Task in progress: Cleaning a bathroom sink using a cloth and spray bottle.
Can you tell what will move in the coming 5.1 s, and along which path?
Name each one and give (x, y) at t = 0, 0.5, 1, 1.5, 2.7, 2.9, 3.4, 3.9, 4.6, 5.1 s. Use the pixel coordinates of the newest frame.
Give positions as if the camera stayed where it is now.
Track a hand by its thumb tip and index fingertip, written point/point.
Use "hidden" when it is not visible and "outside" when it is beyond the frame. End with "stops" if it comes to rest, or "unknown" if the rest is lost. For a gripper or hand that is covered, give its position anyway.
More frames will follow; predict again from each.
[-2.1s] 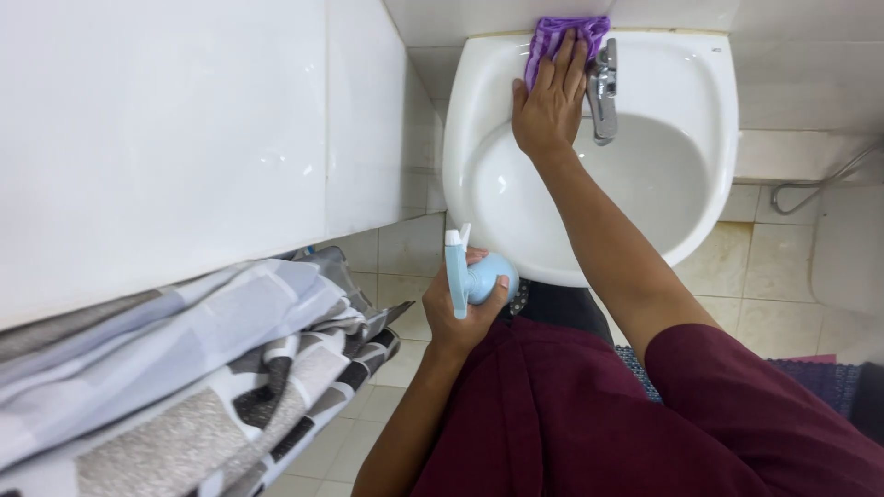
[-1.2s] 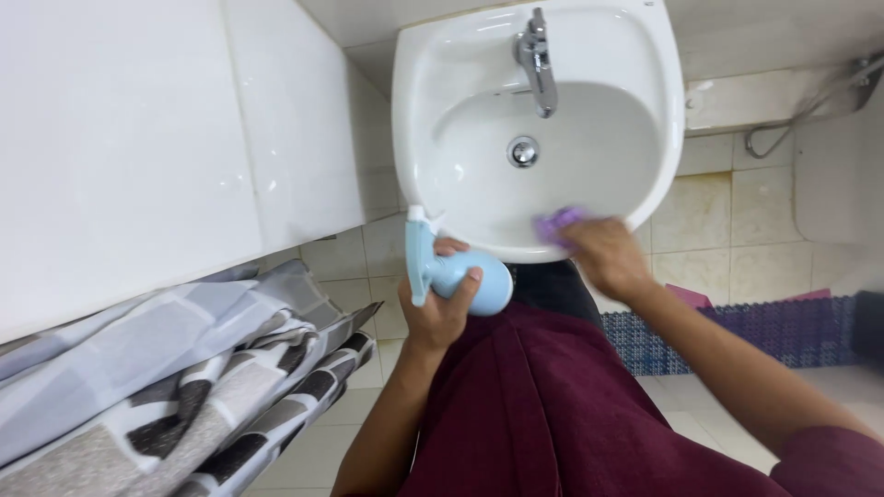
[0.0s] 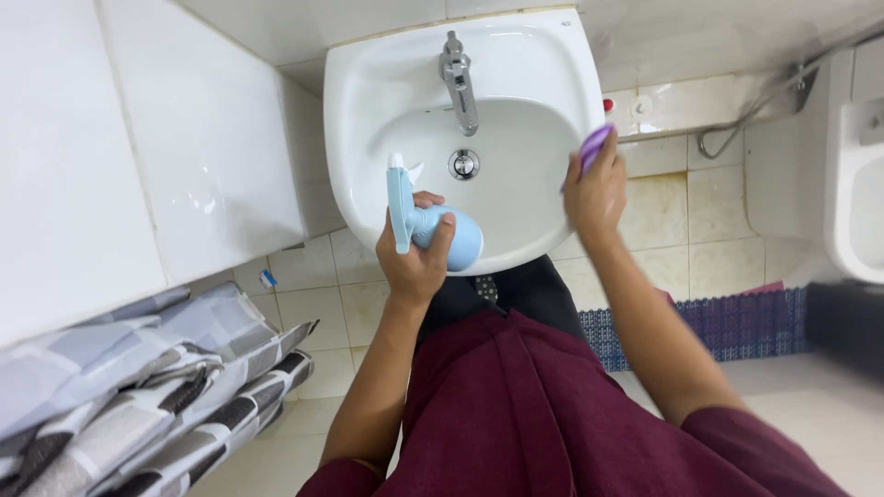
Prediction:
purple striped cloth: (594, 146) (570, 62) (509, 249) (498, 207) (360, 203) (500, 168) (368, 229) (333, 177) (372, 179) (554, 134)
light blue spray bottle: (435, 229) (432, 245) (350, 269) (281, 301) (308, 307) (306, 308) (315, 315) (311, 312) (320, 323) (347, 296)
left hand: (450, 216)/(428, 204) (443, 235)/(425, 223) (352, 254)/(334, 247) (280, 287)/(265, 281) (309, 296)/(298, 288) (306, 294)/(295, 289) (315, 299)/(303, 293) (310, 298)/(299, 293) (320, 306)/(307, 300) (348, 279)/(339, 272)
right hand: (571, 156)/(614, 129) (572, 63)/(586, 23) (459, 274)/(462, 257) (467, 241)/(464, 210) (365, 226)/(369, 192) (485, 210)/(472, 183) (364, 242)/(363, 198) (326, 201)/(323, 161) (365, 194)/(386, 160) (538, 162)/(527, 131)

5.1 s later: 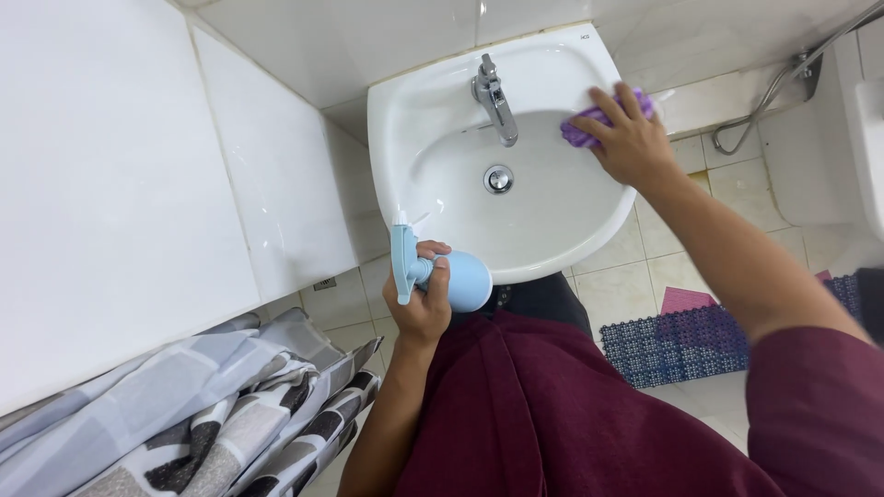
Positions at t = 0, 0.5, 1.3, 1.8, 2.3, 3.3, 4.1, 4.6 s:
purple striped cloth: (599, 120) (499, 98) (484, 118) (506, 123) (500, 123) (462, 69) (482, 96) (446, 79)
light blue spray bottle: (442, 275) (459, 275) (414, 300) (412, 308) (420, 300) (423, 297) stops
left hand: (441, 258)/(432, 253) (458, 258)/(448, 254) (412, 283)/(403, 279) (408, 290)/(399, 286) (417, 284)/(410, 280) (421, 281)/(414, 279) (434, 280)/(427, 277) (428, 280)/(421, 277)
right hand: (586, 149)/(572, 122) (503, 89)/(498, 96) (480, 152)/(476, 141) (510, 160)/(497, 153) (511, 80)/(487, 89) (464, 92)/(460, 53) (488, 89)/(477, 71) (441, 119)/(425, 91)

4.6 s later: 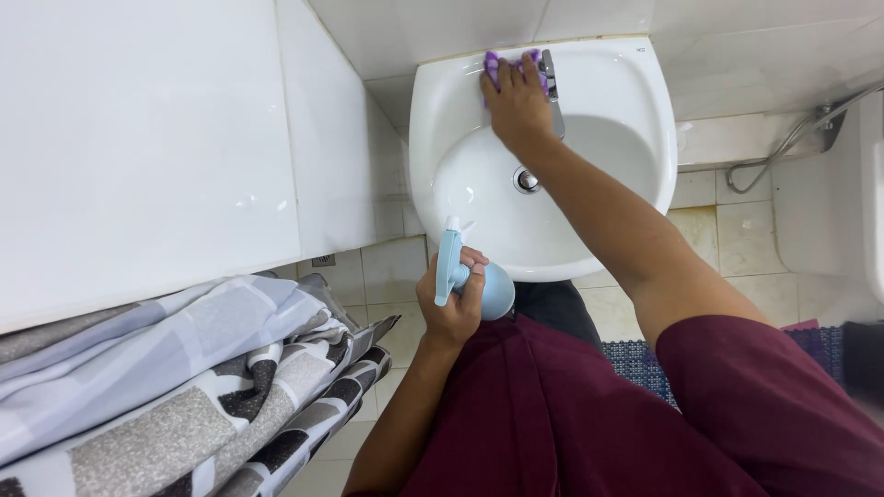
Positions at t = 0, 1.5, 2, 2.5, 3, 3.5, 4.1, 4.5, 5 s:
purple striped cloth: (508, 66) (630, 61) (660, 115) (664, 135) (430, 194) (463, 82) (495, 240) (463, 154) (585, 174)
light blue spray bottle: (475, 282) (536, 272) (567, 247) (541, 222) (437, 253) (421, 275) (440, 275) (428, 279) (447, 272)
left hand: (477, 264)/(472, 260) (541, 256)/(538, 253) (568, 231)/(564, 229) (536, 216)/(535, 212) (432, 257)/(426, 252) (418, 278)/(414, 268) (438, 275)/(436, 267) (421, 286)/(417, 276) (439, 277)/(436, 268)
right hand: (496, 106)/(484, 75) (587, 78)/(582, 54) (657, 129)/(661, 99) (649, 147)/(659, 112) (433, 214)/(424, 167) (456, 90)/(448, 63) (488, 242)/(487, 216) (457, 169)/(478, 154) (551, 189)/(548, 156)

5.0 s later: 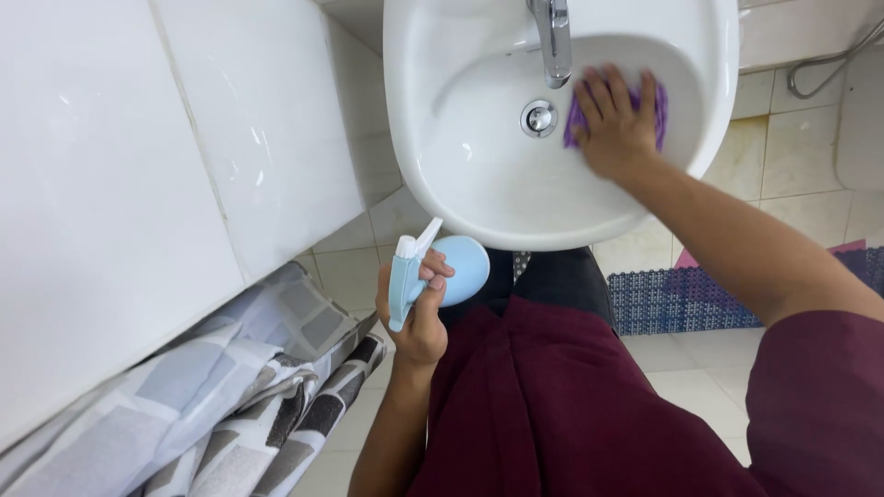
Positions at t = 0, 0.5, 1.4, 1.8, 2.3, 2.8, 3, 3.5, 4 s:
purple striped cloth: (613, 113) (542, 219) (504, 228) (526, 138) (624, 233) (594, 79) (513, 74) (648, 100) (623, 177)
light blue spray bottle: (439, 273) (444, 272) (444, 272) (434, 267) (437, 268) (430, 268) (429, 270) (430, 267) (492, 172)
left hand: (431, 277)/(426, 270) (438, 274)/(431, 269) (436, 282)/(431, 277) (426, 279)/(422, 274) (427, 280)/(421, 273) (419, 282)/(415, 276) (419, 282)/(415, 277) (424, 276)/(422, 268) (545, 180)/(532, 167)
right hand: (571, 134)/(568, 91) (536, 219)/(525, 188) (509, 226)/(496, 195) (518, 148)/(529, 123) (604, 227)/(599, 229) (610, 51)/(607, 46) (500, 87)/(517, 63) (608, 144)/(600, 107) (634, 156)/(617, 152)

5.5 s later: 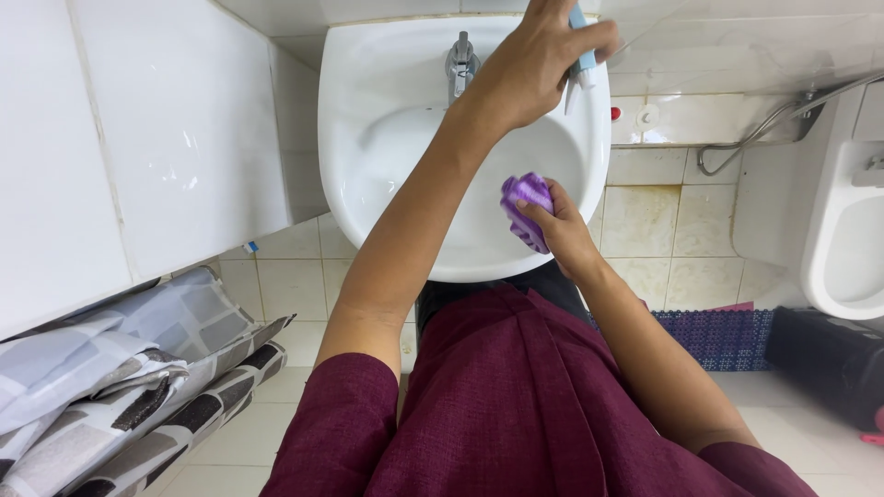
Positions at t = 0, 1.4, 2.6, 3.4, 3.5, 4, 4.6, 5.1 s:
purple striped cloth: (526, 210) (449, 187) (472, 199) (492, 215) (499, 199) (483, 196) (462, 191) (356, 202)
light blue spray bottle: (580, 48) (504, 126) stops
left hand: (560, 61)/(602, 43) (443, 208)/(436, 209) (462, 194)/(451, 162) (500, 221)/(480, 183) (500, 233)/(483, 179) (493, 239)/(467, 190) (476, 200)/(458, 183) (366, 205)/(344, 191)
right hand: (523, 201)/(525, 185) (451, 184)/(464, 178) (487, 206)/(488, 196) (495, 189)/(479, 192) (476, 194)/(483, 193) (468, 165)/(474, 176) (470, 160)/(466, 170) (441, 211)/(447, 172)

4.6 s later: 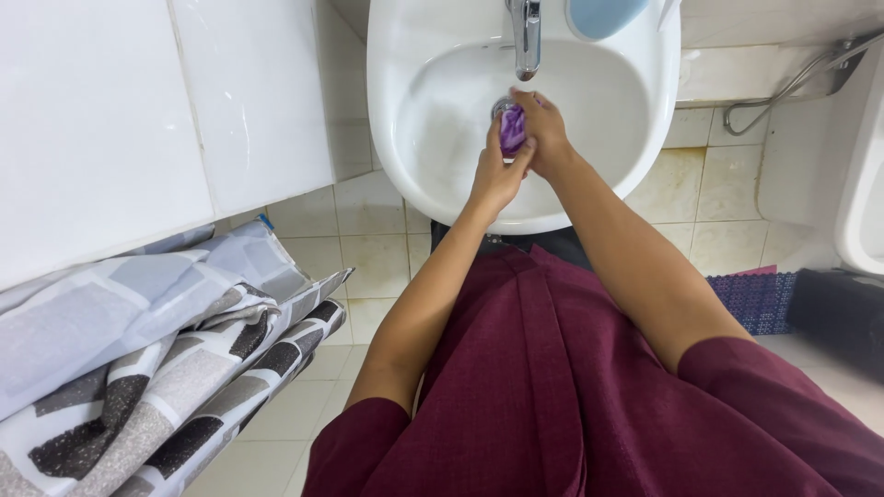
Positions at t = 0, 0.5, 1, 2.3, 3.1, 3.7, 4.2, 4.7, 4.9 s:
purple striped cloth: (512, 130) (411, 136) (410, 144) (538, 118) (453, 73) (490, 65) (526, 122) (548, 174) (579, 189)
left hand: (530, 136)/(506, 123) (424, 136)/(397, 126) (401, 139)/(401, 142) (472, 169)/(462, 142) (466, 99)/(434, 57) (495, 101)/outside (505, 123)/(503, 96) (532, 192)/(495, 123) (538, 212)/(518, 160)
right hand: (521, 95)/(517, 107) (485, 156)/(491, 115) (456, 171)/(465, 153) (529, 130)/(540, 100) (472, 66)/(462, 40) (531, 17)/outside (585, 119)/(587, 106) (576, 181)/(595, 143) (603, 161)/(613, 127)

